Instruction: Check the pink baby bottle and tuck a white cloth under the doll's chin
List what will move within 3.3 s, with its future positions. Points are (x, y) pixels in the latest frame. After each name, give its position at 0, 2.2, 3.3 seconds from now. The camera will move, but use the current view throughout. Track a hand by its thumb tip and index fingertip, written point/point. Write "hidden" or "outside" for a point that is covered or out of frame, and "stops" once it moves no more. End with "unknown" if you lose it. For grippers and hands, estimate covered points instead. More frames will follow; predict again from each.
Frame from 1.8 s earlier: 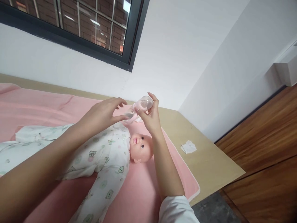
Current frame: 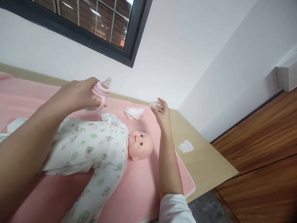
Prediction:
pink baby bottle: (98, 95) (80, 105) (78, 108)
clear bottle cap: (156, 106) (146, 125) hidden
left hand: (102, 101)/(97, 91) (83, 108)/(78, 98) unknown
right hand: (152, 106)/(157, 98) (145, 123)/(150, 119) (145, 120)/(142, 117)

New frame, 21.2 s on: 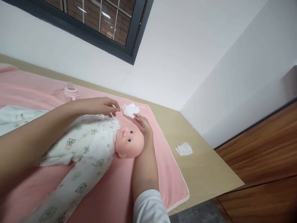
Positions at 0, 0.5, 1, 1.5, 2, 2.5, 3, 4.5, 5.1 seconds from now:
white cloth: (132, 110) (138, 117) (113, 108) (110, 109) (105, 101) (109, 133) (112, 137) (115, 132) (120, 127)
left hand: (119, 112)/(120, 113) (114, 109)/(116, 110) (111, 114)/(119, 103) (108, 111)/(105, 114) (108, 96)/(109, 96) (116, 130)/(107, 127) (117, 133)/(111, 131) (114, 128)/(113, 128) (118, 125)/(121, 127)
right hand: (137, 114)/(135, 114) (142, 114)/(141, 110) (118, 104)/(112, 100) (118, 101)/(118, 87) (120, 101)/(122, 82) (135, 117)/(135, 111) (134, 121)/(134, 117) (136, 119)/(136, 117) (136, 119)/(136, 117)

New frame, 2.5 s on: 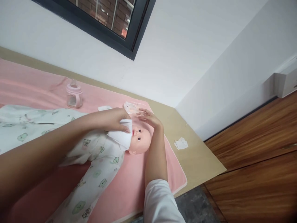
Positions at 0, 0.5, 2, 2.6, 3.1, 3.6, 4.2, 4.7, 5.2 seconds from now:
white cloth: (123, 134) (125, 137) (127, 131) (130, 127) (130, 126) (131, 132) (131, 129) (130, 126) (128, 130)
left hand: (129, 130)/(120, 127) (129, 133)/(124, 131) (125, 128)/(125, 128) (128, 125)/(129, 127) (129, 125)/(130, 127) (121, 131)/(134, 134) (126, 128)/(133, 130) (127, 126)/(132, 125) (121, 128)/(131, 132)
right hand: (140, 116)/(139, 110) (137, 119)/(137, 115) stops

